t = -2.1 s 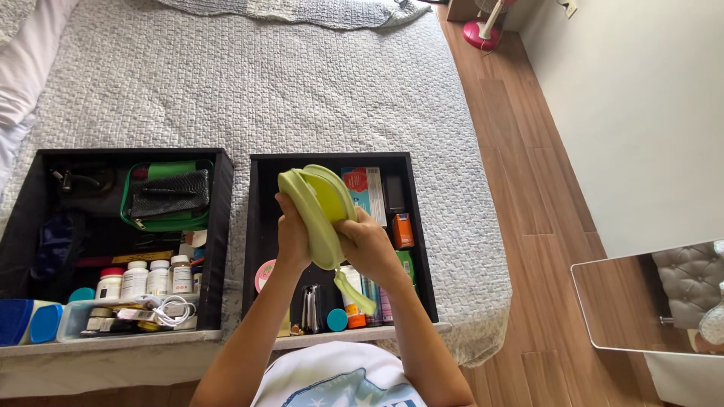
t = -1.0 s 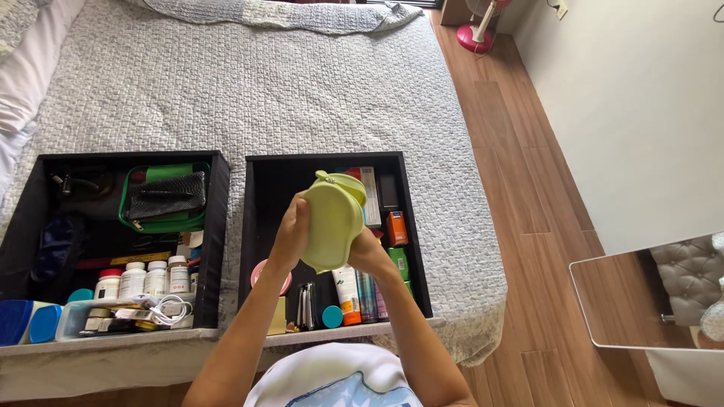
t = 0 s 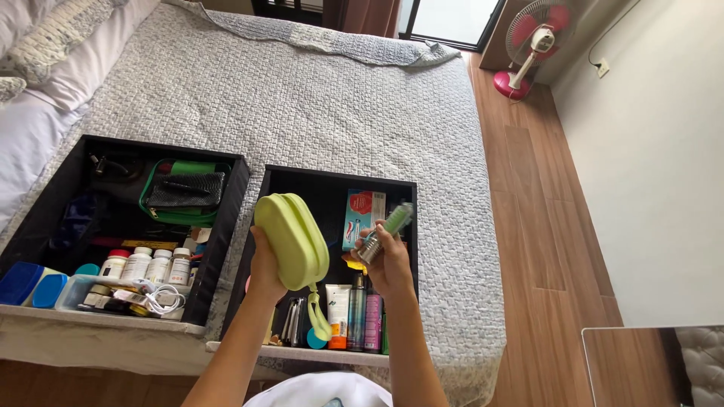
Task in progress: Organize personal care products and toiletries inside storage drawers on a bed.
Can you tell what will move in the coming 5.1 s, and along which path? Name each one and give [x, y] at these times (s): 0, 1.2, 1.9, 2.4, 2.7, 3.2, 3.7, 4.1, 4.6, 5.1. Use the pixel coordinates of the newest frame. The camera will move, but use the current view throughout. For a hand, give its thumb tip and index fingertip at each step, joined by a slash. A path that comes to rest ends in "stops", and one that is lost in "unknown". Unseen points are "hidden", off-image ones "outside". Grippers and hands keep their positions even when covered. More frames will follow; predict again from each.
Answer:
lime green zip pouch with strap: [291, 241] [226, 241] [244, 230] [252, 220] [272, 223] [298, 226] [318, 220] [306, 222] [296, 225] [297, 237]
small silver and teal tube: [382, 234] [324, 239] [330, 276] [319, 280] [317, 285] [321, 285] [325, 284] stops
left hand: [254, 229]/[285, 220] [202, 232]/[229, 223] [236, 224]/[258, 223] [244, 214]/[262, 213] [269, 227]/[277, 210] [286, 231]/[289, 205] [297, 216]/[307, 206] [288, 229]/[305, 227] [277, 239]/[303, 230] [280, 239]/[291, 231]
right hand: [384, 227]/[378, 225] [316, 237]/[320, 232] [320, 275]/[328, 271] [312, 288]/[327, 284] [315, 259]/[321, 262] [310, 240]/[309, 235] [333, 233]/[329, 227] [347, 227]/[336, 223] [321, 262]/[320, 249] [330, 266]/[330, 268]

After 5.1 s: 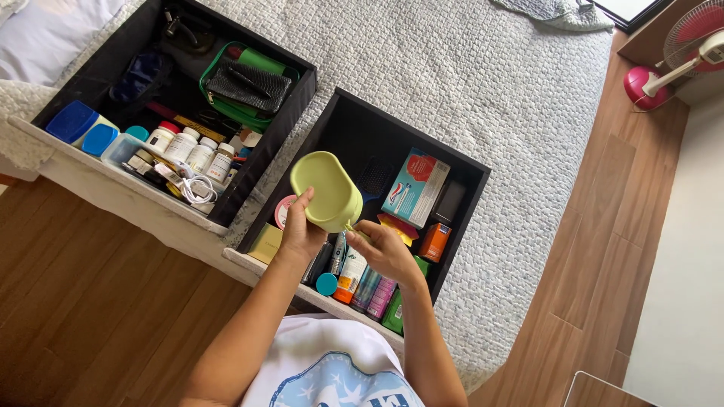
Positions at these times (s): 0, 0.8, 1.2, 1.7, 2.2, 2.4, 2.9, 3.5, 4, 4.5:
lime green zip pouch with strap: [326, 192] [321, 170] [343, 172] [365, 195] [353, 192] [351, 194] [352, 185] [293, 150] [301, 162] [313, 169]
left hand: [309, 187]/[325, 183] [309, 173]/[305, 165] [330, 172]/[331, 158] [364, 198]/[354, 166] [368, 215]/[367, 181] [368, 218]/[369, 185] [350, 194]/[331, 165] [250, 143]/[249, 135] [261, 151]/[260, 154] [271, 153]/[277, 154]
right hand: [345, 237]/[346, 237] [369, 226]/[358, 235] [371, 232]/[365, 218] [380, 217]/[386, 190] [357, 205]/[372, 177] [376, 192]/[381, 178] [386, 187]/[382, 184] [377, 212]/[370, 205] [389, 210]/[388, 207] [441, 204]/[435, 191]

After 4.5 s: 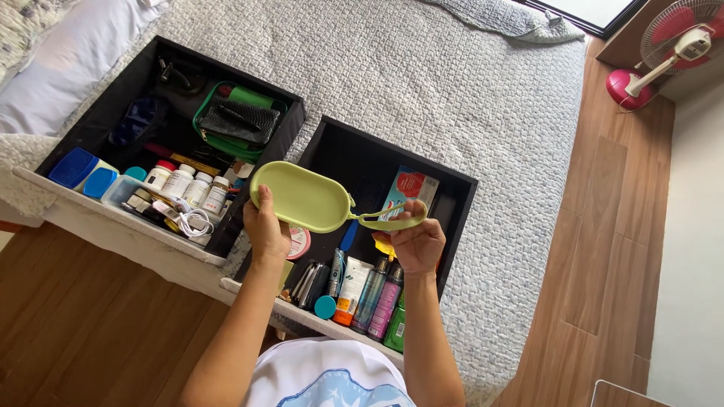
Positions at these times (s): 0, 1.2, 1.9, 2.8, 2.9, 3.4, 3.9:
lime green zip pouch with strap: [301, 197] [328, 208] [340, 222] [338, 214] [338, 213] [314, 214] [273, 192]
left hand: [259, 186]/[266, 186] [302, 193]/[310, 172] [323, 218]/[321, 212] [308, 199]/[326, 208] [305, 199]/[326, 205] [290, 203]/[308, 196] [251, 197]/[276, 185]
right hand: [428, 217]/[420, 206] [332, 228]/[345, 216] [349, 235]/[365, 232] [346, 229]/[362, 236] [345, 229]/[361, 236] [381, 222]/[369, 209] [381, 249]/[367, 236]

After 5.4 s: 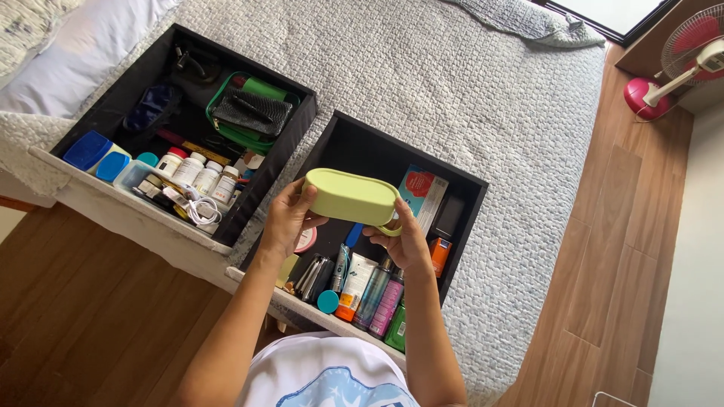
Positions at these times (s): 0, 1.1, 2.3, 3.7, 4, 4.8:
lime green zip pouch with strap: [351, 197] [370, 217] [318, 169] [309, 147] [322, 158] [336, 190]
left hand: [313, 188]/[316, 180] [369, 231]/[365, 206] [281, 160]/[279, 145] [290, 137]/[273, 124] [278, 130]/[284, 135] [310, 204]/[304, 185]
right hand: [399, 200]/[380, 198] [378, 216]/[357, 223] [368, 199]/[360, 193] [357, 186]/[363, 164] [355, 190]/[376, 168] [357, 191]/[369, 184]

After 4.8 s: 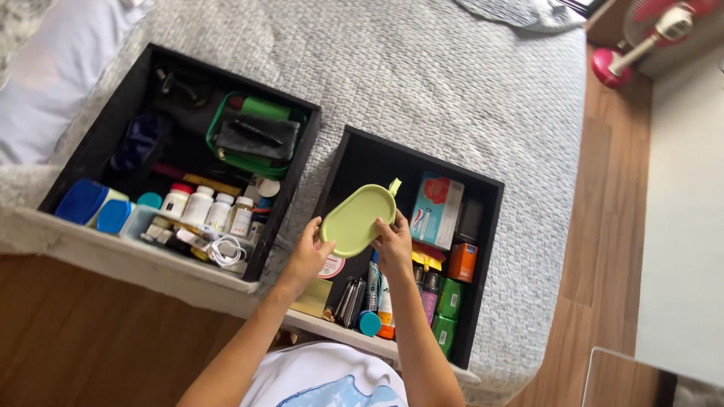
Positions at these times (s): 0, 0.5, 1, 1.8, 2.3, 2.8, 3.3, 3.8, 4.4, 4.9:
lime green zip pouch with strap: [358, 220] [353, 201] [342, 210] [340, 208] [340, 208] [340, 208] [340, 208] [340, 208] [338, 195] [340, 204]
round pink jar: [330, 263] [330, 263] [330, 263] [331, 250] [330, 254] [333, 262] [331, 255] [324, 250] [322, 241] [323, 249]
left hand: [334, 241]/[321, 217] [321, 256]/[314, 241] [314, 247]/[308, 233] [324, 236]/[323, 224] [323, 252]/[328, 243] [317, 268]/[320, 260] [322, 249]/[327, 243] [323, 219]/[328, 213] [325, 197]/[327, 184] [312, 225]/[309, 208]
right hand: [380, 218]/[388, 206] [369, 189]/[376, 182] [355, 201]/[361, 190] [339, 252]/[340, 239] [328, 282]/[322, 274] [328, 301]/[326, 279] [314, 289]/[326, 270] [309, 270]/[322, 270] [317, 266]/[324, 261] [310, 303]/[315, 266]

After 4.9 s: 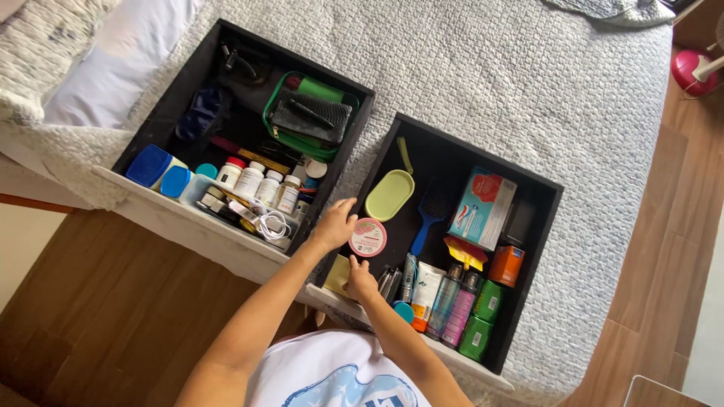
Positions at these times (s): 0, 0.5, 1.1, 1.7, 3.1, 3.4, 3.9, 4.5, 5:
black drawer with toiletries and blue hairbrush: [441, 243] [441, 243] [441, 243] [441, 243] [432, 247] [414, 280] [380, 353] outside outside
left hand: [355, 215]/[354, 198] [331, 267]/[333, 247] [321, 269]/[323, 265] [382, 284]/[387, 263] [344, 197]/[349, 210] [326, 224]/[339, 229] [278, 291]/[303, 293] outside outside
right hand: [344, 290]/[352, 254] [347, 294]/[351, 258] [348, 285]/[350, 259] [457, 302]/[459, 299] [523, 263]/[504, 260] [516, 291]/[496, 286] [503, 369]/[480, 354] [468, 397]/[445, 389] outside

